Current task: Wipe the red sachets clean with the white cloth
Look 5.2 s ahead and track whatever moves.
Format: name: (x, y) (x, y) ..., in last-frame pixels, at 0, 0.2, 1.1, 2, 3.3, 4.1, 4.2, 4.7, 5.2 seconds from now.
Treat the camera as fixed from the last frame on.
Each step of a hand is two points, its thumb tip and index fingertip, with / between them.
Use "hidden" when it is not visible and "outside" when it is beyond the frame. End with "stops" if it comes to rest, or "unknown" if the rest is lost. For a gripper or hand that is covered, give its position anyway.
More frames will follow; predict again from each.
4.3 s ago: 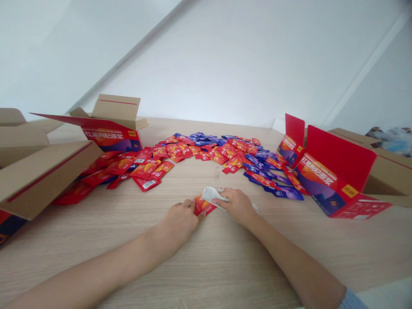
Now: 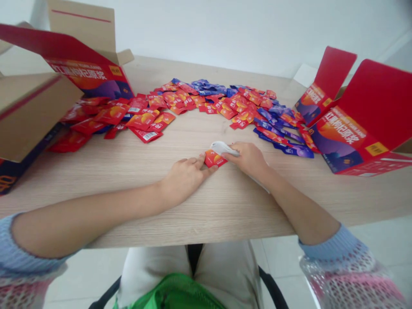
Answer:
white cloth: (223, 149) (232, 142) (226, 144) (212, 158) (229, 143) (214, 157) (216, 152) (234, 136) (215, 153)
red sachet: (216, 159) (218, 155) (217, 157) (219, 149) (216, 154) (215, 147) (213, 158) (216, 152) (213, 159)
right hand: (222, 154)/(224, 153) (232, 147)/(234, 145) (225, 148)/(229, 150) (210, 163)/(211, 162) (227, 147)/(227, 140) (219, 159)/(210, 152) (220, 156)/(212, 149) (234, 141)/(231, 134) (218, 157)/(212, 145)

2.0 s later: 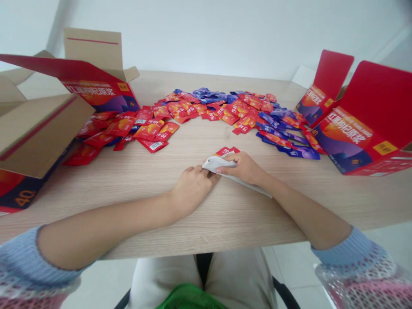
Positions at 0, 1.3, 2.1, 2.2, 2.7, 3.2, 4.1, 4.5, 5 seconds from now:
white cloth: (218, 164) (234, 148) (220, 162) (222, 158) (238, 141) (220, 159) (218, 156) (240, 150) (219, 164)
red sachet: (225, 154) (222, 160) (220, 153) (219, 164) (222, 158) (219, 164) (218, 164) (220, 159) (220, 153)
right hand: (217, 170)/(217, 168) (232, 152)/(231, 145) (225, 164)/(216, 158) (225, 162)/(218, 155) (238, 146)/(235, 139) (224, 163)/(217, 151) (225, 159)/(217, 150) (241, 153)/(237, 149) (230, 169)/(211, 166)

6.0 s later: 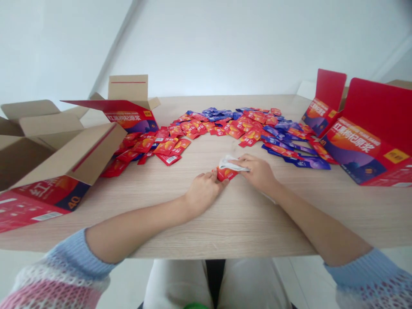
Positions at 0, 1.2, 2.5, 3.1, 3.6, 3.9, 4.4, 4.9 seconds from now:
white cloth: (231, 165) (231, 162) (243, 156) (235, 165) (225, 176) (233, 172) (245, 158) (236, 167)
red sachet: (227, 173) (226, 171) (220, 165) (221, 166) (227, 175) (230, 180) (235, 175) (232, 176)
left hand: (219, 186)/(226, 182) (218, 182)/(224, 180) (213, 178)/(216, 181) (217, 181)/(218, 181) unknown
right hand: (238, 169)/(229, 162) (234, 167)/(228, 161) (245, 160)/(241, 155) (239, 169)/(233, 165) (229, 179)/(222, 172) (231, 174)/(231, 174) (243, 160)/(242, 155) (234, 169)/(237, 171)

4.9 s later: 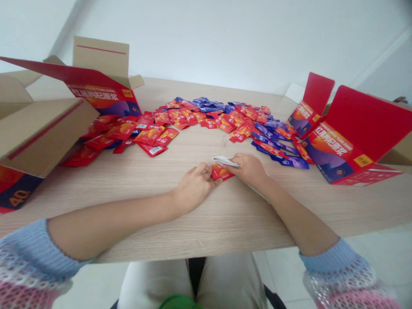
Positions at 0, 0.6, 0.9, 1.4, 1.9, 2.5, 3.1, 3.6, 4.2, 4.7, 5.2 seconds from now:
white cloth: (226, 162) (226, 161) (220, 168) (234, 151) (221, 167) (231, 157) (229, 161) (242, 153) (224, 163) (214, 162) (232, 156)
red sachet: (221, 172) (219, 172) (219, 175) (223, 167) (217, 174) (220, 167) (222, 168) (220, 179) (207, 160) (208, 161) (214, 172)
left hand: (214, 184)/(221, 180) (212, 185)/(219, 179) (214, 184)/(220, 180) (214, 183)/(218, 180) (212, 183)/(218, 177) (213, 183)/(216, 179) (211, 180)/(217, 173) (198, 180)/(215, 176) (197, 171)/(200, 162) (202, 174)/(203, 169) (207, 190)/(205, 187)
right hand: (224, 165)/(226, 167) (227, 167)/(222, 160) (223, 172)/(215, 167) (237, 156)/(234, 150) (225, 171)/(218, 165) (229, 160)/(226, 156) (231, 163)/(228, 158) (240, 153)/(239, 150) (228, 169)/(221, 161) (217, 166)/(212, 158) (233, 159)/(231, 153)

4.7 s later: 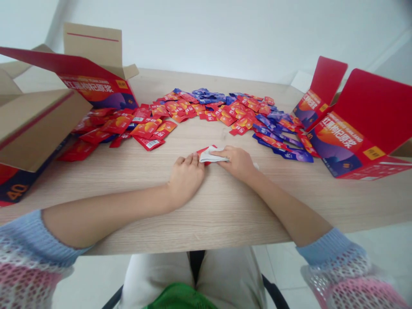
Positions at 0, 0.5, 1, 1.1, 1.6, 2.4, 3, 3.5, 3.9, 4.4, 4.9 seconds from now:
white cloth: (212, 155) (231, 149) (222, 160) (228, 157) (213, 164) (226, 151) (235, 150) (221, 158) (237, 148) (216, 153) (226, 148)
red sachet: (205, 154) (211, 166) (216, 171) (218, 168) (219, 155) (217, 163) stops
left hand: (199, 168)/(201, 163) (205, 184)/(203, 181) (214, 181)/(208, 182) (214, 180)/(209, 181) (214, 174)/(208, 175) (214, 175)/(213, 170) (212, 176)/(213, 169) (212, 175)/(210, 173) (207, 175)/(211, 170) stops
right hand: (215, 160)/(210, 152) (232, 153)/(230, 146) (223, 164)/(221, 157) (228, 158)/(228, 155) (215, 171)/(209, 162) (225, 157)/(222, 149) (231, 151)/(234, 151) (219, 161)/(220, 156) (232, 148)/(234, 145) (215, 157)/(219, 156) (226, 155)/(222, 148)

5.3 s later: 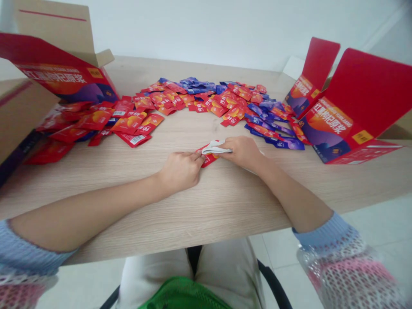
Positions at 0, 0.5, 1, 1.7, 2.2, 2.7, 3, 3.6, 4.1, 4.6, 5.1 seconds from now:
white cloth: (215, 149) (213, 152) (230, 146) (214, 146) (213, 151) (217, 137) (202, 158) (223, 139) (211, 153) (209, 161) (234, 142)
red sachet: (208, 156) (205, 152) (199, 146) (198, 156) (202, 159) (206, 155) (212, 147) (208, 155) (222, 141) (220, 143) (213, 141)
left hand: (196, 168)/(201, 163) (202, 171)/(196, 161) (192, 163)/(194, 159) (182, 156)/(185, 148) (201, 166)/(197, 154) (205, 166)/(198, 152) (204, 165)/(199, 153) (205, 168)/(201, 151) (205, 168)/(204, 153) (201, 166)/(201, 146) (205, 163)/(207, 152)
right hand: (215, 154)/(213, 149) (212, 158)/(215, 159) (227, 147)/(233, 152) (215, 152)/(210, 143) (215, 156)/(209, 146) (223, 146)/(217, 130) (208, 166)/(198, 150) (226, 146)/(220, 138) (215, 154)/(209, 148) (215, 166)/(204, 162) (235, 146)/(230, 144)

